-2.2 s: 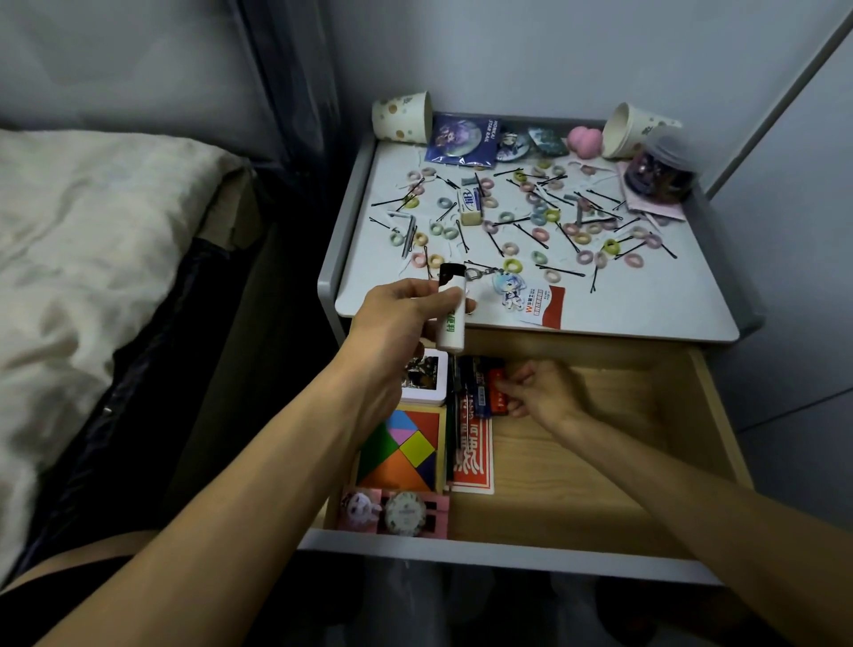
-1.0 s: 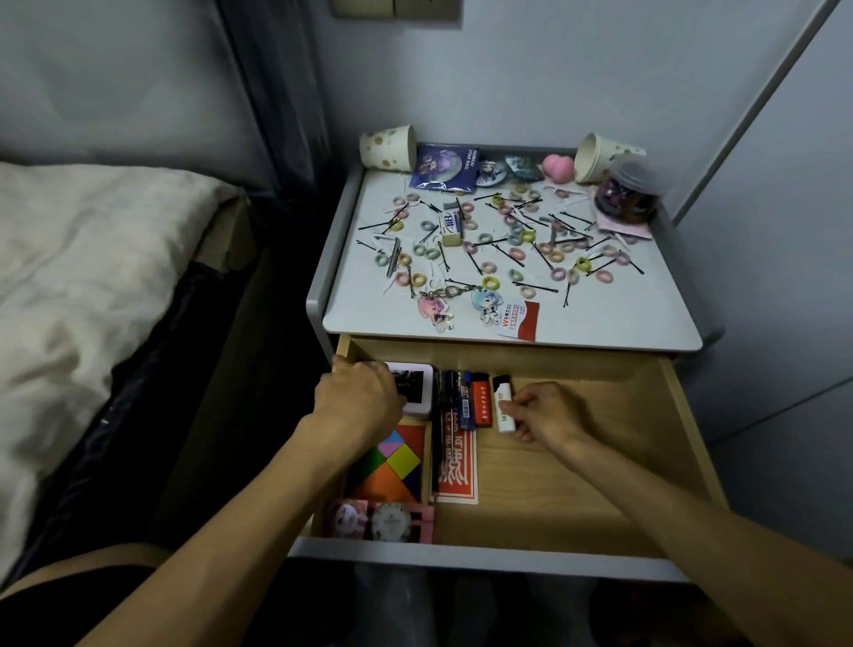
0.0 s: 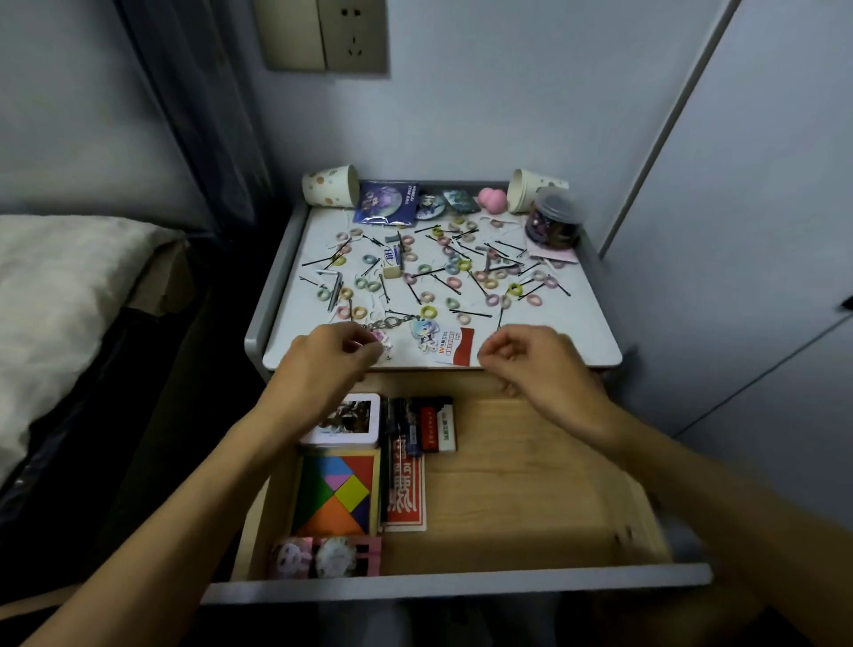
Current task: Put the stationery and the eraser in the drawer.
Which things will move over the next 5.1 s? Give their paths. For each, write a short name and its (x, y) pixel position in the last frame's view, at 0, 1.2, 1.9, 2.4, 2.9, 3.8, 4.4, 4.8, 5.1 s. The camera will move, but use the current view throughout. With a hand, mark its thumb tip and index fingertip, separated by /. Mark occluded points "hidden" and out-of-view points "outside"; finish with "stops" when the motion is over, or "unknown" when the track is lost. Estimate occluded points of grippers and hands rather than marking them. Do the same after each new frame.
silver metal rods: (335, 291) (335, 291) (347, 260) (359, 230) (424, 302) (420, 303) (404, 311) (340, 286) (316, 283)
silver hex key: (488, 261) (458, 227) (419, 244) (433, 252) (442, 335) (427, 308) hidden hidden hidden
left hand: (382, 342)/(383, 350) (331, 252)/(339, 247) (337, 272)/(329, 270) (352, 229)/(353, 220) (413, 299)/(427, 304) (401, 287)/(413, 290) (392, 307)/(398, 312) (318, 272)/(323, 283) (300, 266)/(303, 269)
right hand: (481, 361)/(478, 359) (457, 242)/(451, 243) (413, 239)/(410, 254) (430, 243)/(407, 243) (438, 318)/(433, 316) (446, 313)/(441, 317) (427, 321)/(421, 324) (364, 241)/(382, 251) (377, 255)/(392, 251)

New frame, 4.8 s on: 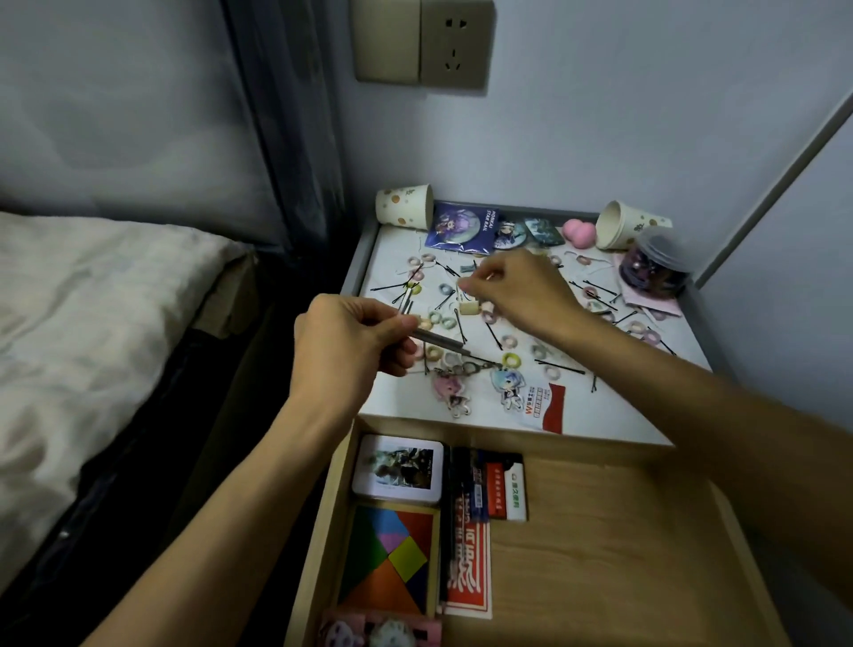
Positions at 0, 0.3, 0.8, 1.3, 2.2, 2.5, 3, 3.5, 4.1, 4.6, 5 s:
silver metal rods: (435, 337) (409, 332) (438, 361) (500, 486) (491, 496) (510, 524) (536, 525) (537, 490) (530, 496) stops
eraser in blue and white sleeve: (468, 297) (474, 297) (487, 295) (564, 556) (560, 577) stops
left hand: (408, 317)/(412, 329) (388, 308)/(392, 311) (417, 331)/(418, 336) (490, 455)/(484, 462) (490, 480)/(481, 484) (511, 512)/(504, 519) (446, 469)/(423, 466) (398, 462)/(381, 450) (399, 467)/(385, 460) (401, 465)/(386, 459) (402, 461)/(386, 453)
right hand: (454, 279)/(470, 290) (455, 288)/(473, 285) (479, 283)/(478, 277) (562, 570)/(563, 551) (499, 516)/(488, 528) (520, 553)/(518, 554) (539, 550)/(536, 551) (531, 498)/(537, 513) (537, 482)/(531, 488) (542, 496)/(535, 503) (534, 479)/(529, 484)

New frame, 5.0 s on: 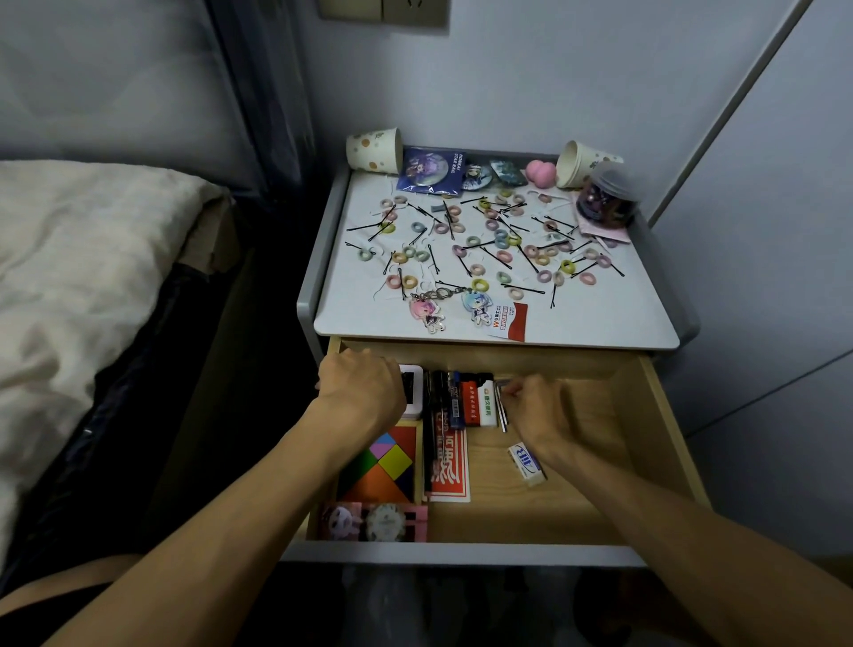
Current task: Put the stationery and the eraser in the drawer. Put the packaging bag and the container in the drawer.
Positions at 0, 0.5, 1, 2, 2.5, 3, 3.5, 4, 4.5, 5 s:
eraser in blue and white sleeve: (526, 463) (526, 463) (522, 447) (508, 395) stops
purple badge packaging bag: (432, 171) (432, 171) (432, 171) (432, 171) (432, 171) (432, 171) (438, 166) (438, 167) (454, 144) (471, 335)
small blue-green packet: (508, 173) (508, 173) (508, 173) (508, 173) (508, 173) (508, 173) (500, 164) (505, 147) (511, 156) (487, 293)
left hand: (386, 374)/(372, 372) (385, 382)/(368, 377) (391, 382)/(371, 379) (390, 369)/(373, 369) (461, 312)/(449, 327) (460, 210)/(449, 203) (454, 173)/(403, 165) (444, 171)/(402, 151) (451, 155)/(427, 108) (461, 333)/(466, 323)
right hand: (504, 392)/(500, 397) (507, 385)/(501, 383) (513, 449)/(527, 438) (502, 397)/(510, 400) (547, 367)/(540, 366) (536, 225)/(530, 214) (508, 174)/(503, 172) (528, 163)/(514, 151) (521, 170)/(508, 145) (499, 303)/(486, 258)

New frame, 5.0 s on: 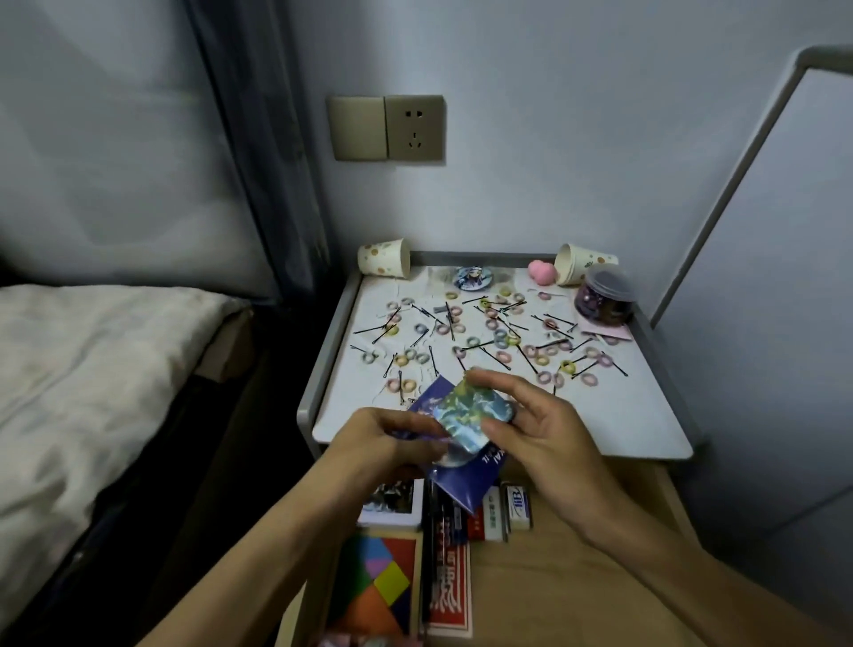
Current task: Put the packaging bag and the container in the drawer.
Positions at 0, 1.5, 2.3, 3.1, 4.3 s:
purple badge packaging bag: (457, 454) (446, 474) (354, 504) (266, 493) (282, 498)
small blue-green packet: (471, 412) (446, 460) (414, 476) (359, 489) (376, 489)
red and white sachet: hidden (479, 423) (456, 476) (386, 485) (413, 496)
left hand: (446, 454)/(451, 442) (446, 455)/(432, 468) (368, 489)/(359, 484) (291, 478)/(282, 466) (304, 482)/(301, 468)
right hand: (482, 423)/(467, 379) (476, 436)/(469, 427) (450, 486)/(443, 470) (366, 503)/(375, 497) (410, 493)/(418, 500)

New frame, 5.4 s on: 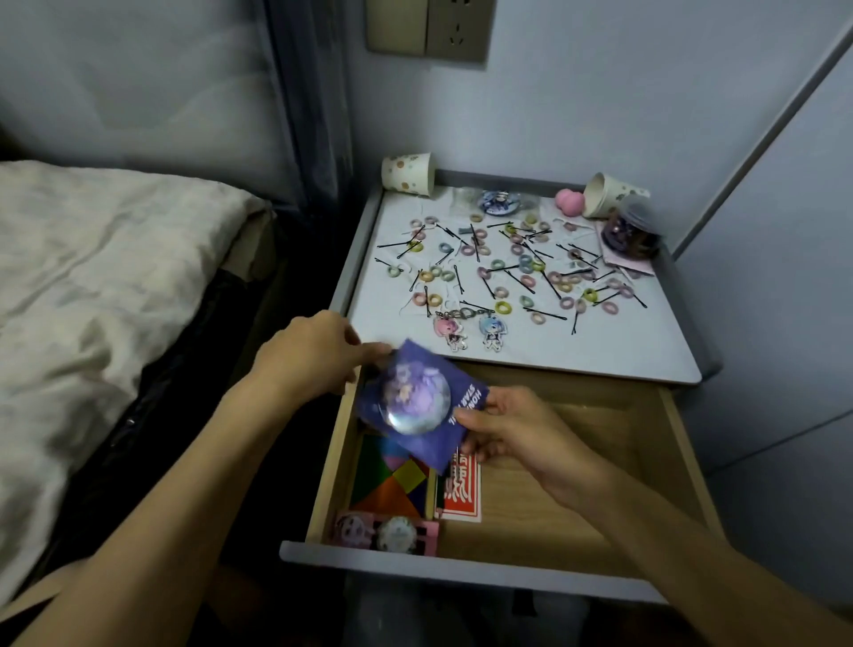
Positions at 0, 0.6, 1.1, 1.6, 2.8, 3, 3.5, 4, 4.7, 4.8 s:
purple badge packaging bag: (421, 402) (395, 466) (395, 470) (409, 477) stops
clear lidded plastic container: (633, 229) (633, 229) (633, 229) (633, 229) (643, 200) (635, 199) (633, 201) (497, 373) (449, 420) (443, 429)
round blue anime badge: (500, 203) (500, 203) (500, 203) (500, 203) (517, 200) (522, 196) (542, 151) (434, 329) (419, 367) (397, 360)
left hand: (396, 348)/(362, 354) (385, 376)/(367, 368) (385, 378)/(368, 375) (467, 351)/(460, 357) (518, 205)/(499, 192) (517, 197)/(506, 196) (519, 153)/(517, 166) (424, 325)/(439, 334) (415, 338)/(413, 361) (393, 344)/(394, 344)
right hand: (457, 416)/(449, 419) (421, 458)/(420, 458) (421, 462)/(429, 430) (491, 395)/(496, 389) (607, 218)/(662, 178) (597, 217)/(651, 177) (585, 235)/(641, 171) (476, 427)/(494, 334) (454, 423)/(438, 409) (449, 436)/(444, 423)

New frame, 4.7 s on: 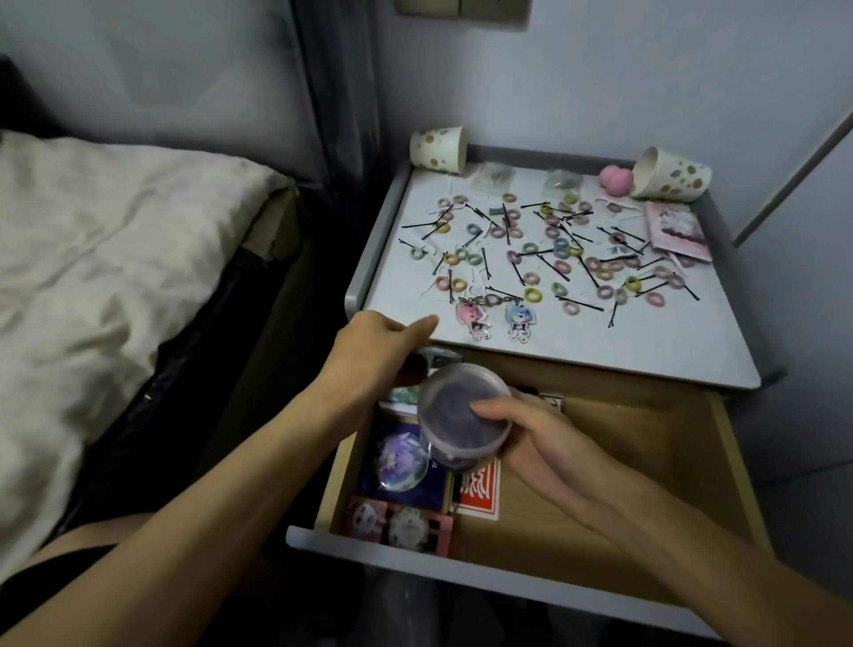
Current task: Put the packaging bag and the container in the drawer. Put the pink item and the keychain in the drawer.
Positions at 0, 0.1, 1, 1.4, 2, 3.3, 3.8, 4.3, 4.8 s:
clear lidded plastic container: (464, 415) (458, 424) (393, 454) (391, 463) (391, 463) (391, 463) (391, 463) (391, 463) hidden
round blue anime badge: (435, 356) (411, 348) (381, 350) (402, 372) (392, 417) (389, 450) (392, 453) (392, 453) hidden
left hand: (432, 325)/(430, 350) (409, 330)/(410, 330) (383, 313)/(387, 304) (407, 341)/(404, 334) (391, 317)/(373, 291) (395, 295)/(371, 276) (425, 281)/(408, 263) (534, 238)/(532, 238) (591, 180)/(589, 170)
right hand: (470, 418)/(455, 400) (463, 432)/(461, 416) (406, 442)/(414, 420) (391, 425)/(420, 336) (374, 461)/(390, 363) (379, 492)/(383, 400) (449, 357)/(449, 327) (641, 224)/(631, 224) (651, 236)/(666, 216)

